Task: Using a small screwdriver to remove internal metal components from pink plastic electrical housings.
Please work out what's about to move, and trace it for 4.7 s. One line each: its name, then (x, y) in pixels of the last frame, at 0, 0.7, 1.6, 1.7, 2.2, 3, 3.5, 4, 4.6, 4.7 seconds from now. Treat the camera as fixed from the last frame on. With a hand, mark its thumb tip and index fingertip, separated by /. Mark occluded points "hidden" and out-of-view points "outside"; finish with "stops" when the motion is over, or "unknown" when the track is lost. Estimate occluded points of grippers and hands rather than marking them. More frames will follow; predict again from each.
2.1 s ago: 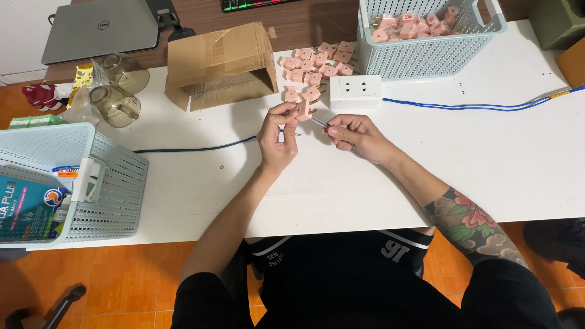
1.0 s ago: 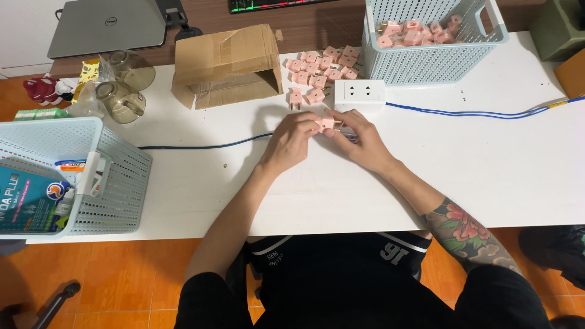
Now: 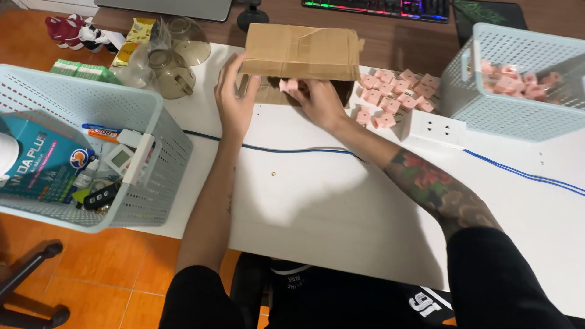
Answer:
pink two-pin plug: (363, 117) (363, 117) (373, 109) (371, 109) (376, 107) (407, 150) (405, 154) (405, 159) stops
small clear-handled screwdriver: (436, 168) (436, 168) (442, 149) (453, 149) (482, 143) (506, 156) (513, 160) (490, 167) (474, 167) (473, 168)
brown cardboard box: (300, 62) (317, 52) (310, 59) stops
left hand: (253, 76)/(247, 54) (272, 68)/(276, 62) (388, 120)/(381, 103) (388, 120)/(378, 103) (379, 124)/(379, 101) (411, 163)/(418, 145) (421, 169)/(423, 152) (422, 172)/(425, 149) (417, 175)/(423, 154) (417, 175)/(424, 155)
right hand: (290, 90)/(293, 92) (281, 63)/(282, 51) (434, 157)/(435, 151) (436, 153)/(440, 147) (456, 140)/(467, 135) (475, 151)/(510, 127) (481, 156)/(515, 135) (462, 166)/(490, 144) (446, 167)/(467, 150) (445, 167)/(463, 152)

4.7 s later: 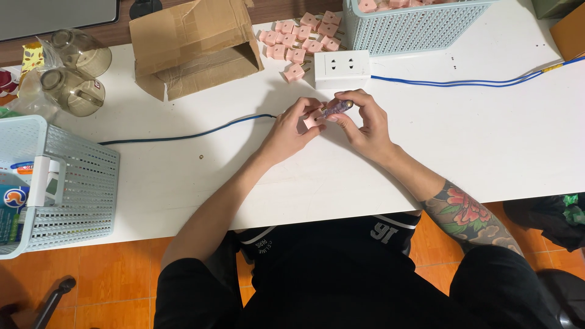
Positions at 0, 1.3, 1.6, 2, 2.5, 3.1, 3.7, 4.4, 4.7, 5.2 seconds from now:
pink two-pin plug: (312, 121) (320, 127) stops
left hand: (322, 129)/(319, 108) (328, 137)/(323, 112) (325, 137)/(322, 117) (322, 136)/(321, 119) (323, 138)/(320, 120) stops
right hand: (331, 115)/(336, 95) (330, 111)/(321, 97) (333, 109)/(325, 93) (332, 108)/(323, 94) (334, 109)/(325, 92) (335, 110)/(325, 95) stops

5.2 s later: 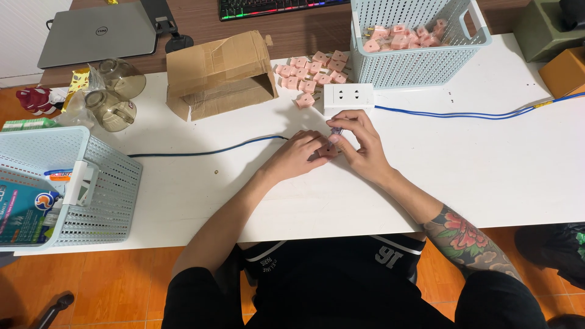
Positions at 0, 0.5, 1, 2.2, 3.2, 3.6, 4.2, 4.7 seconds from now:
pink two-pin plug: (328, 150) (328, 151) (329, 151) (312, 131) (273, 107) (277, 111) (322, 144) (324, 154)
small clear-handled screwdriver: (335, 134) (334, 135) (335, 134) (356, 152) (346, 162) (335, 142) (351, 154) (346, 157)
tiny dark screw: hidden hidden hidden (321, 150) (321, 150) (312, 129) hidden hidden
left hand: (330, 160)/(328, 146) (332, 160)/(329, 147) (330, 162)/(329, 149) (302, 121)/(315, 112) (258, 98)/(272, 89) (264, 100)/(278, 93) (313, 134)/(322, 123) (325, 157)/(328, 140)
right hand: (334, 134)/(329, 119) (333, 137)/(330, 120) (336, 135)/(334, 115) (347, 151)/(337, 149) (339, 165)/(318, 156) (328, 142)/(312, 132) (326, 160)/(324, 137) (327, 164)/(331, 149)

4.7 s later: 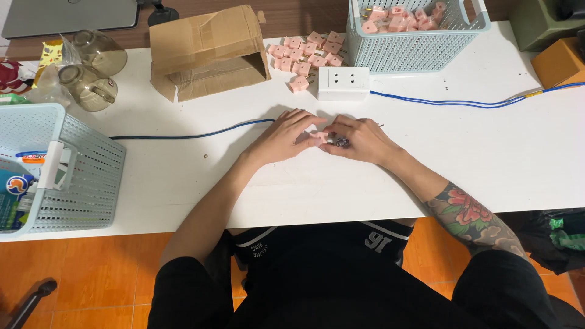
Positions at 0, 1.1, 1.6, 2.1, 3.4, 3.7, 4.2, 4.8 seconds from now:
small clear-handled screwdriver: (342, 141) (358, 119) (354, 80) (337, 111) (332, 118) stops
left hand: (321, 141)/(324, 123) (321, 149)/(321, 132) stops
right hand: (323, 148)/(327, 133) (343, 120)/(348, 115) (344, 88)/(345, 68) (345, 105)/(339, 89) (331, 117)/(330, 98) (329, 119)/(329, 100) (331, 117)/(326, 97) (331, 119)/(328, 93)

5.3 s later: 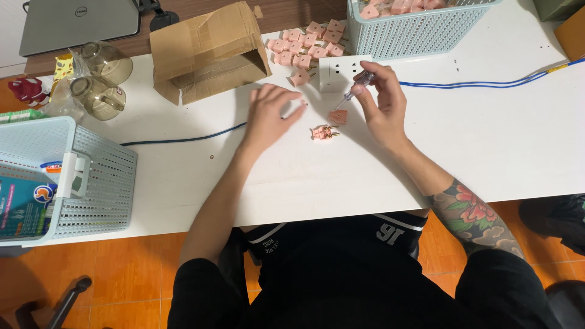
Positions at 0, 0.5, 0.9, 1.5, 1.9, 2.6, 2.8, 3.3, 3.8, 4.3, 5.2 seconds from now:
small clear-handled screwdriver: (355, 89) (357, 81) (350, 86) (331, 95) (337, 96) stops
left hand: (303, 110)/(301, 97) (299, 112)/(298, 99) (277, 115)/(273, 112) (285, 115)/(283, 119) (303, 122)/(300, 122) (306, 119)/(304, 121) (306, 118)/(303, 120) (306, 119)/(303, 120) (307, 122)/(304, 125) (311, 125)/(311, 128) (311, 125)/(307, 132)
right hand: (356, 86)/(363, 62) (355, 80)/(364, 65) (353, 89)/(355, 79) (337, 109)/(336, 102) (315, 127)/(317, 117) (316, 124)/(315, 120) (323, 120)/(323, 115) (323, 120)/(324, 118) (326, 115)/(324, 108) (322, 121)/(320, 117) (322, 122)/(322, 116)

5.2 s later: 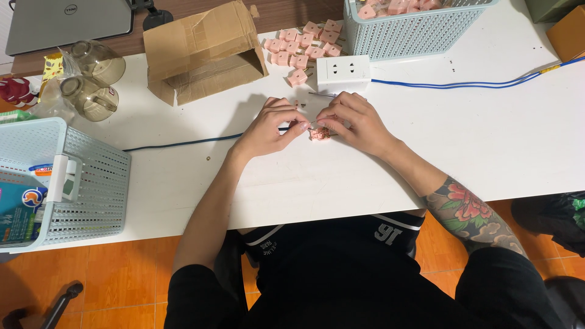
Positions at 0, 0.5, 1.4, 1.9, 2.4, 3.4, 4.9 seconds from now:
left hand: (309, 124)/(305, 132) (309, 127)/(305, 132) (308, 124)/(309, 116) (318, 142)/(314, 125) (317, 124)/(313, 118) (313, 124)/(315, 122) (313, 122)/(308, 135)
right hand: (320, 121)/(320, 116) (317, 126)/(317, 118) (331, 125)/(333, 117) (328, 131)/(331, 124) (327, 123)/(329, 116) (323, 125)/(320, 119) (325, 121)/(325, 114)

